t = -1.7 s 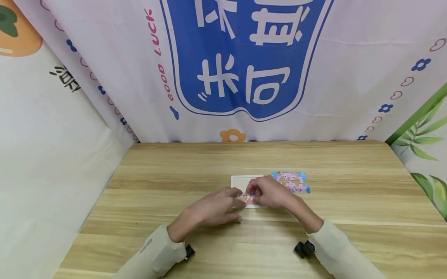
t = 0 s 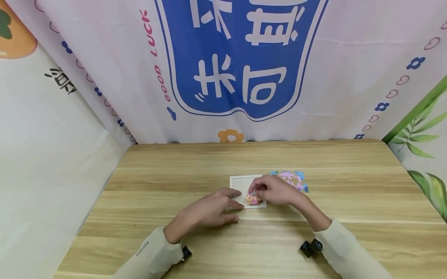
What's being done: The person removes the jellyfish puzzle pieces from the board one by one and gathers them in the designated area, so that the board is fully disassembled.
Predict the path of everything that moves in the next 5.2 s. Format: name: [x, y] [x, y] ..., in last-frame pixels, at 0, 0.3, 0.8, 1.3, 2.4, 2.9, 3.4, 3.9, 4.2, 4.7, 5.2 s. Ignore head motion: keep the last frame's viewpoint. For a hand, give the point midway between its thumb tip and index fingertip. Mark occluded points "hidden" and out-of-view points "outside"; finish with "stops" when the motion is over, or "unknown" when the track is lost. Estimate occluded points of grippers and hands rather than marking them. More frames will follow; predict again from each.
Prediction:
pink and orange puzzle piece: [253, 199] [259, 200] [272, 199] [278, 199] [294, 199] [292, 202] [293, 198] [291, 199] [293, 200] [292, 200] hidden
right hand: [247, 194] [255, 195] [264, 193] [271, 194] [287, 194] [284, 198] [287, 193] [285, 195] [286, 196] [285, 199] [271, 195]

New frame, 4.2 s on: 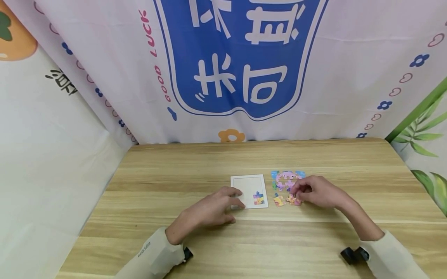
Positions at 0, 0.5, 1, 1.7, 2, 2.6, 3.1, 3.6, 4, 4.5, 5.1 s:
blue, pink and yellow corner puzzle piece: [258, 198] [258, 198] [258, 198] [258, 198] [258, 198] [259, 199] [259, 198] [269, 198] [281, 200] [295, 199] [308, 201]
left hand: [233, 214] [233, 215] [233, 214] [244, 213] stops
right hand: [287, 196] [286, 199] [273, 195] [256, 195] [254, 199] [254, 197] [254, 193] [263, 192] [275, 194] [288, 194] [300, 195]

